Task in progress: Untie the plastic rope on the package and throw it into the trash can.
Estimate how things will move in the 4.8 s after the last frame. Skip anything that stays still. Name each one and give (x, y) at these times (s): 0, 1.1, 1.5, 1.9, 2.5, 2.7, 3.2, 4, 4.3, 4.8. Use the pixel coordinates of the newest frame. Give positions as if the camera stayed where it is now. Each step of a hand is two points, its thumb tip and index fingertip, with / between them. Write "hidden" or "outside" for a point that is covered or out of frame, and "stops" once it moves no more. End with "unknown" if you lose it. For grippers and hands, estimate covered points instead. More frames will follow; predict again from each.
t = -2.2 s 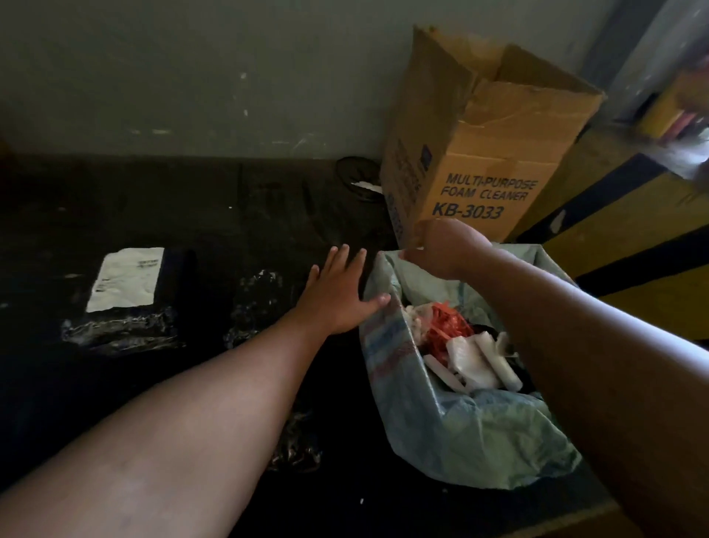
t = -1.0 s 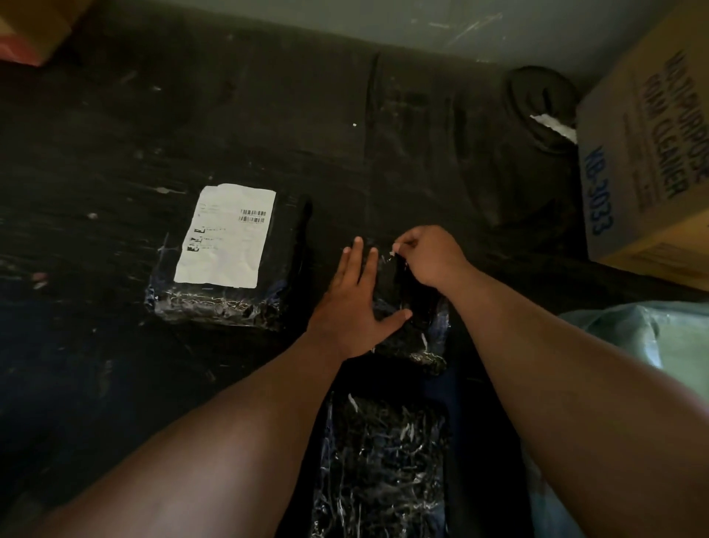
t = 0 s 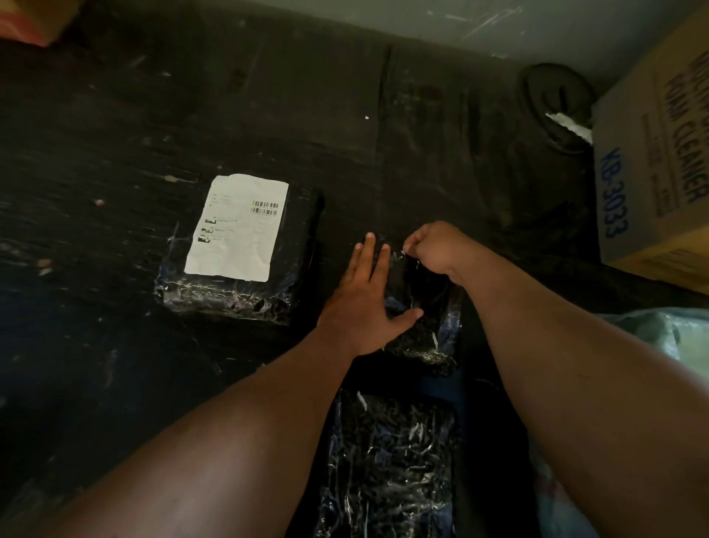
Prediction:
tiny white label scrap: (402, 254) hidden hidden hidden hidden (403, 253) (405, 251) (422, 260) (475, 253) hidden
left hand: (420, 309)/(384, 242) (419, 308)/(383, 243) (419, 309)/(383, 243) (419, 309)/(383, 243) (419, 308)/(383, 243) (419, 308)/(383, 243) (420, 309)/(382, 243) (420, 310)/(385, 243) (422, 308)/(386, 241) outside/(681, 335)
right hand: (411, 248)/(405, 254) (401, 259)/(403, 257) (401, 261)/(402, 257) (400, 262)/(402, 260) (409, 250)/(406, 254) (407, 248)/(405, 251) (411, 246)/(409, 250) (430, 254)/(425, 261) (466, 248)/(475, 272) outside

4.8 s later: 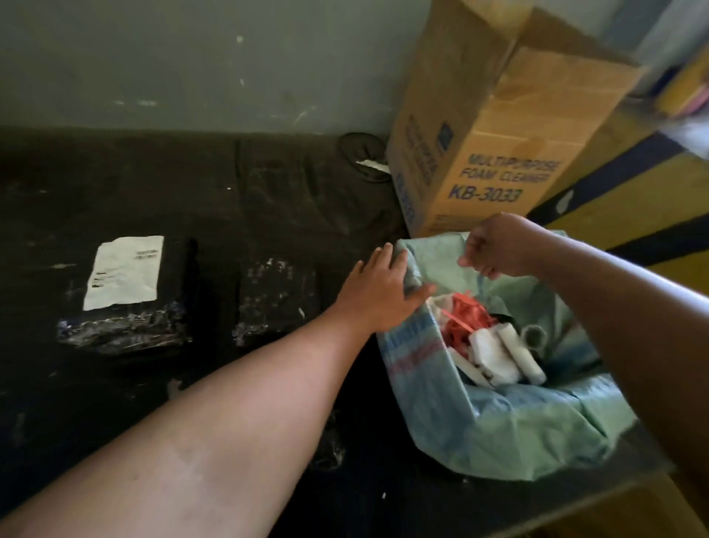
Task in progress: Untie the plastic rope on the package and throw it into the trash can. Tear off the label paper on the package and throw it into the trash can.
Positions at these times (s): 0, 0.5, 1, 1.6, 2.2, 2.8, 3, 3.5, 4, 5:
black plastic-wrapped package: (277, 300) (277, 300) (277, 300) (277, 300) (276, 296) (274, 298) (281, 313) (281, 389) (276, 390) (277, 382)
left hand: (431, 285)/(401, 244) (460, 321)/(415, 267) (459, 322)/(416, 272) (262, 337)/(238, 311) (217, 391)/(202, 357) (218, 393)/(202, 359) (220, 418)/(201, 380) (216, 452)/(194, 413) (215, 453)/(194, 414) (115, 281)/(81, 251)
right hand: (458, 264)/(473, 266) (571, 261)/(566, 269) (548, 298)/(545, 295) (310, 298)/(320, 281) (279, 294)/(314, 272) (282, 277)/(304, 262) (302, 294)/(315, 279) (308, 371)/(321, 343) (294, 391)/(318, 344) (131, 269)/(149, 254)

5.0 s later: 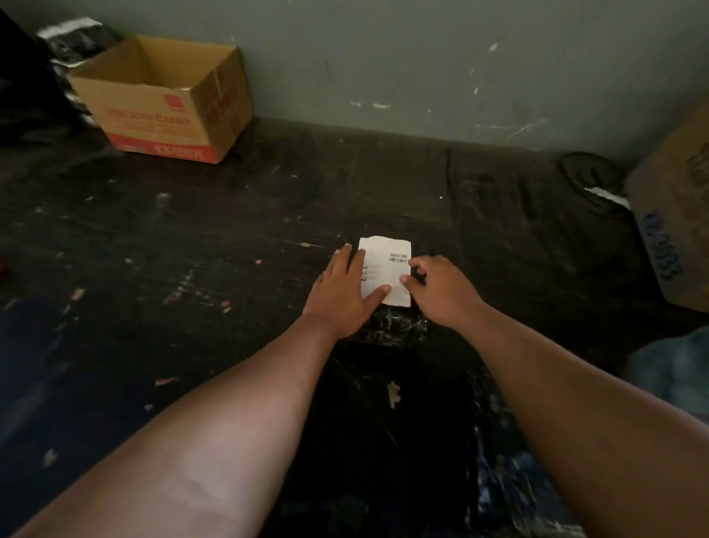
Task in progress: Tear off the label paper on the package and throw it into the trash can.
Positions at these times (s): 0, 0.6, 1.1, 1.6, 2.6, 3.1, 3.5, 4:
white paper shipping label: (385, 270) (385, 270) (384, 271) (383, 274) (380, 277) (379, 274) (375, 280) (374, 282)
left hand: (387, 283)/(357, 246) (400, 291)/(355, 243) (401, 296)/(353, 244) (401, 315)/(344, 251) (395, 325)/(347, 250) stops
right hand: (400, 275)/(408, 261) (398, 243)/(401, 240) (405, 239)/(401, 242) (396, 243)/(401, 243) (396, 250)/(397, 252) (386, 246)/(390, 216) (380, 249)/(387, 251) (382, 251)/(384, 251)

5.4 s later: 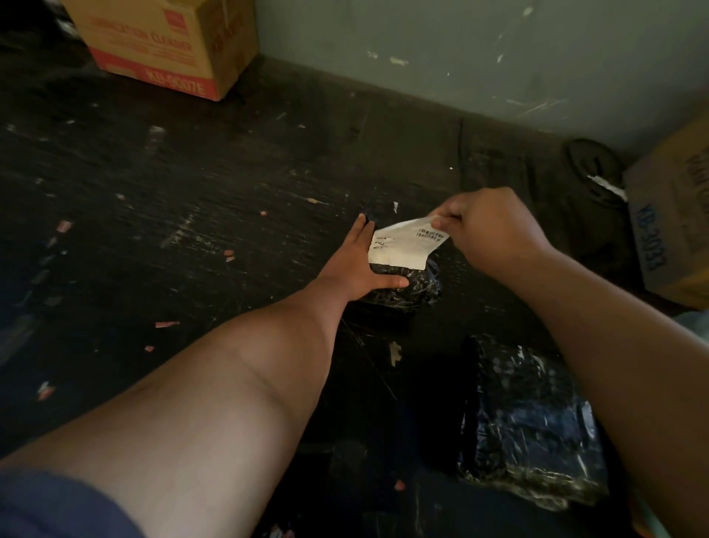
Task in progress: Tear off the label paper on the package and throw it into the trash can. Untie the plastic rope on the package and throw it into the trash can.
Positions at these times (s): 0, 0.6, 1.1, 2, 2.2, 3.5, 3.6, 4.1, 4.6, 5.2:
white paper shipping label: (404, 244) (453, 202) (631, 279) outside outside outside outside hidden hidden hidden
left hand: (405, 285)/(371, 221) (408, 289)/(373, 217) (460, 287)/(430, 221) outside outside outside outside (650, 371)/(614, 303) (396, 276)/(372, 227) (408, 266)/(382, 216)
right hand: (436, 215)/(429, 216) (493, 176)/(482, 162) (658, 226)/(652, 226) outside outside outside outside outside (442, 269)/(439, 266) (414, 243)/(414, 239)

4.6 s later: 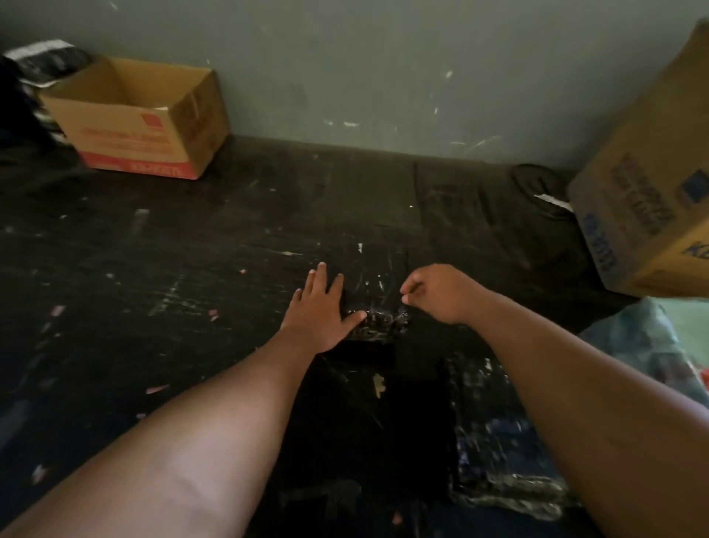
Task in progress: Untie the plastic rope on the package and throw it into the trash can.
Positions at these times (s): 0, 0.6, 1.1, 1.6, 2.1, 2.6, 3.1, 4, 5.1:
left hand: (365, 310)/(338, 269) (376, 299)/(348, 257) (375, 299)/(348, 257) (376, 299)/(347, 258) (376, 300)/(348, 259) (376, 302)/(348, 259) stops
right hand: (402, 298)/(401, 295) (379, 278)/(379, 274) (382, 281)/(380, 283) (383, 281)/(379, 284) (378, 289)/(383, 289) (384, 290)/(379, 292) (384, 297)/(379, 296) (384, 292)/(379, 289) (386, 283)/(385, 291)

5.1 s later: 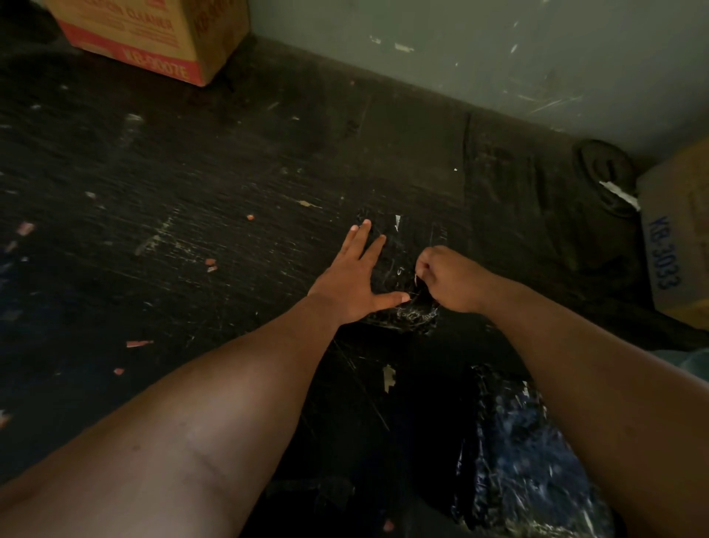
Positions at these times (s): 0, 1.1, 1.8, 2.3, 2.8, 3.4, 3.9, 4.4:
tiny white label scrap: (418, 278) (418, 280) (488, 292) hidden hidden hidden hidden hidden
left hand: (405, 296)/(380, 232) (405, 295)/(378, 231) (412, 294)/(385, 232) outside/(695, 353) outside outside outside outside
right hand: (421, 269)/(418, 279) (423, 277)/(418, 283) (496, 287)/(491, 298) outside outside outside outside outside

